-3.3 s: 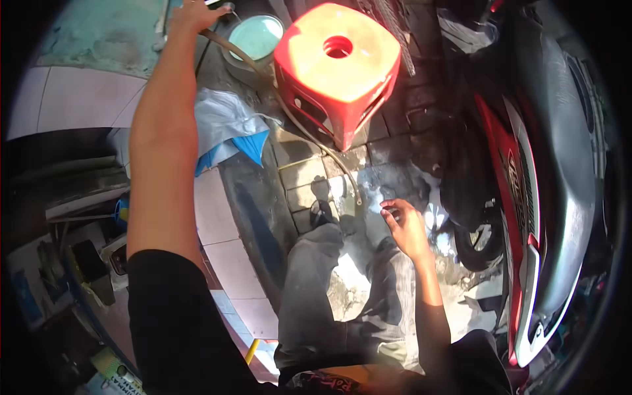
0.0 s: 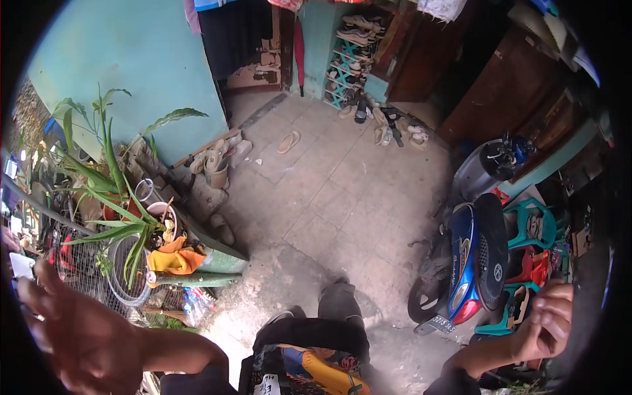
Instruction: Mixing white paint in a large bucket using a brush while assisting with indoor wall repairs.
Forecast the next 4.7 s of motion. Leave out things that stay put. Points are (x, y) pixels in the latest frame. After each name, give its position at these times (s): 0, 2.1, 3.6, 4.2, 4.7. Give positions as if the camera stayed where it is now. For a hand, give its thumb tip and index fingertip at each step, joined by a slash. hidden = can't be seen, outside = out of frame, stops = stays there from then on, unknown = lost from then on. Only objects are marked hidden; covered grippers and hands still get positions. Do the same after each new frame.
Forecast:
right hand: (539, 321)/(557, 322) (223, 46)/(218, 51) (190, 59)/(191, 63) (185, 49)/(187, 49) (174, 36)/(174, 37)

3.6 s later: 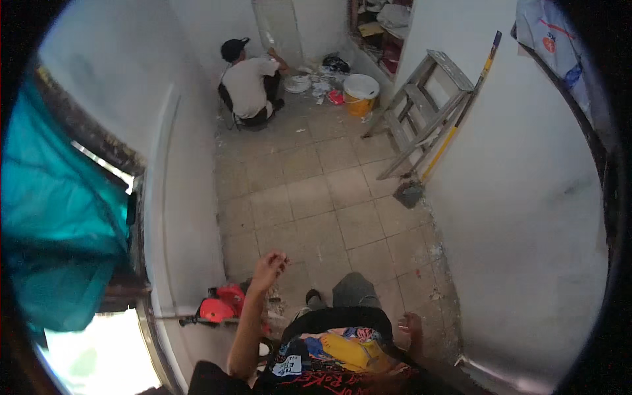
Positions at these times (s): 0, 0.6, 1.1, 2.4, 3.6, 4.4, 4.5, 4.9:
left hand: (283, 253)/(287, 260) (296, 177)/(295, 178) (319, 103)/(317, 107) (361, 99)/(362, 103) (362, 102)/(363, 105) (361, 104)/(363, 107) (361, 106)/(363, 110) (365, 102)/(366, 106)
right hand: (407, 314)/(402, 315) (410, 199)/(413, 202) (394, 108)/(394, 108) (372, 88)/(374, 88) (370, 91)/(372, 91) (372, 85)/(374, 85) (374, 89)/(375, 89) (372, 90)/(372, 90)

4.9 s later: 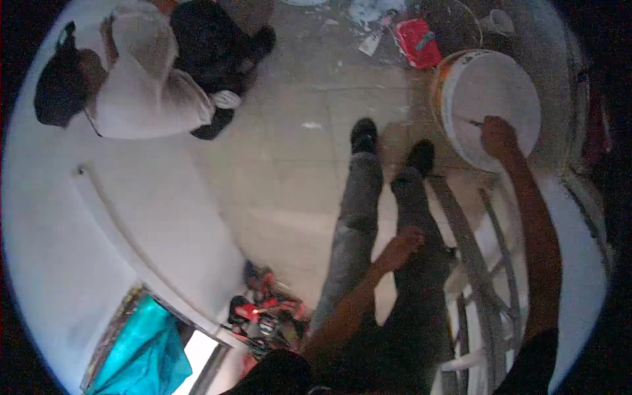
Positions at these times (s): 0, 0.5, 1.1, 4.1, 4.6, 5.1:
dark-handled paint brush: (475, 123) (483, 135) (500, 109) (491, 133) (482, 109) (470, 138)
left hand: (429, 241)/(432, 234) (413, 240)/(419, 232) (412, 235)/(416, 230) unknown
right hand: (497, 136)/(498, 129) (490, 138)/(492, 135) (498, 126)/(502, 120) (487, 155)/(494, 159) (484, 129)/(490, 134) (498, 141)/(502, 137)

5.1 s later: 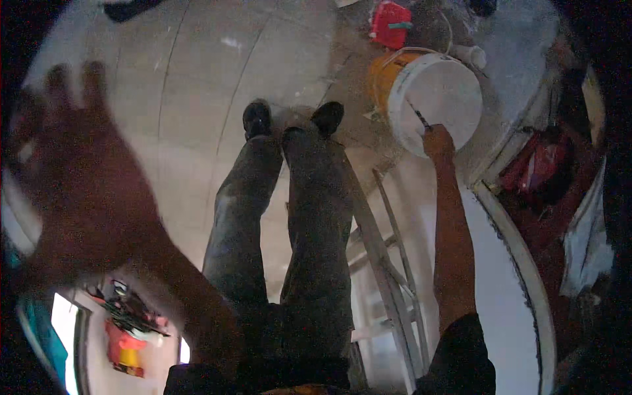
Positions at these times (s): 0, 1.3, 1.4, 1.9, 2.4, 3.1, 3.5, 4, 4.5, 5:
dark-handled paint brush: (422, 118) (425, 108) (432, 111) (428, 103) (437, 108) (459, 110) (431, 101) (437, 95) (439, 100) (436, 112)
left hand: (41, 190)/(65, 85) (310, 126)/(329, 133) (346, 128)/(361, 139) (370, 124)/(374, 136) (353, 144)/(361, 154) (359, 142)/(368, 152) (358, 139)/(366, 151) (350, 147)/(355, 150) (351, 154)/(356, 155) (347, 147)/(354, 153)
right hand: (435, 135)/(439, 133) (426, 118)/(431, 118) (433, 118)/(436, 121) (430, 111)/(433, 115) (446, 118)/(451, 125) (462, 121)/(464, 126) (443, 118)/(448, 119) (444, 113)/(450, 113) (446, 112)/(449, 119) (445, 122)/(451, 128)

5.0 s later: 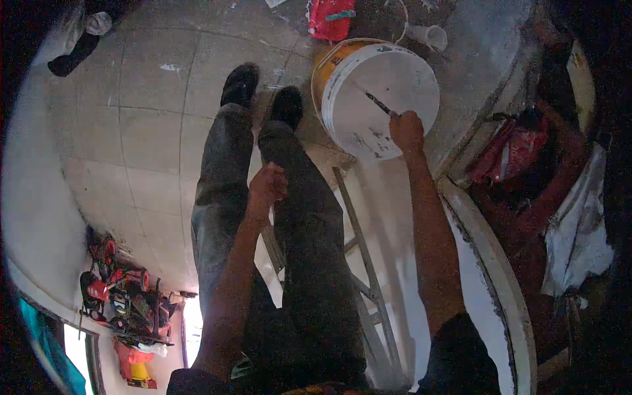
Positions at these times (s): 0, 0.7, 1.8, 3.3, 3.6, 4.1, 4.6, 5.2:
dark-handled paint brush: (379, 104) (355, 107) (353, 110) (365, 118) (365, 121) (378, 117) (396, 113) (402, 113)
left hand: (273, 165)/(283, 168) (276, 159)/(286, 167) (272, 161)/(283, 168) (321, 107)/(318, 114) (330, 73)/(326, 78) (433, 57)/(428, 57) (447, 38)/(440, 38) (432, 40)/(428, 44)
right hand: (391, 115)/(399, 119) (368, 121)/(373, 120) (361, 122)/(368, 126) (365, 130)/(368, 135) (369, 127)/(370, 134) (384, 132)/(391, 132) (400, 123)/(405, 127) (403, 123)/(406, 131)

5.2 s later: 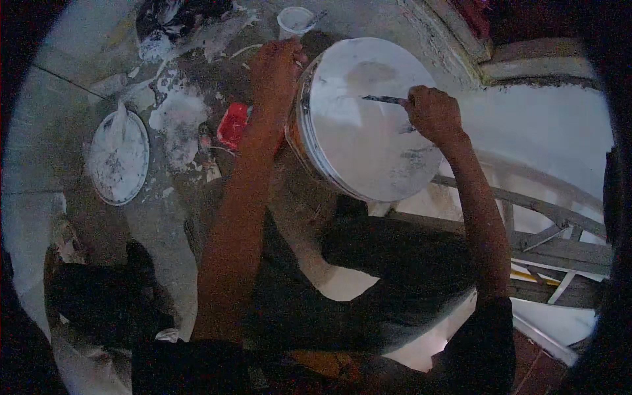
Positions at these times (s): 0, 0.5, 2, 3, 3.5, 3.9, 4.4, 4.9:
dark-handled paint brush: (389, 100) (376, 102) (361, 135) (362, 133) (361, 136) (378, 139) stops
left hand: (288, 38)/(294, 43) (293, 37)/(301, 40) (303, 40)/(299, 53) (301, 37)/(298, 43) (300, 38)/(294, 41) (311, 40)/(306, 44) stops
right hand: (402, 103)/(414, 102) (403, 110)/(413, 107) (389, 125)/(399, 117) (386, 118)/(397, 108) (381, 117)/(390, 107) (389, 123)/(400, 112) (394, 123)/(403, 117) (389, 130)/(399, 116)

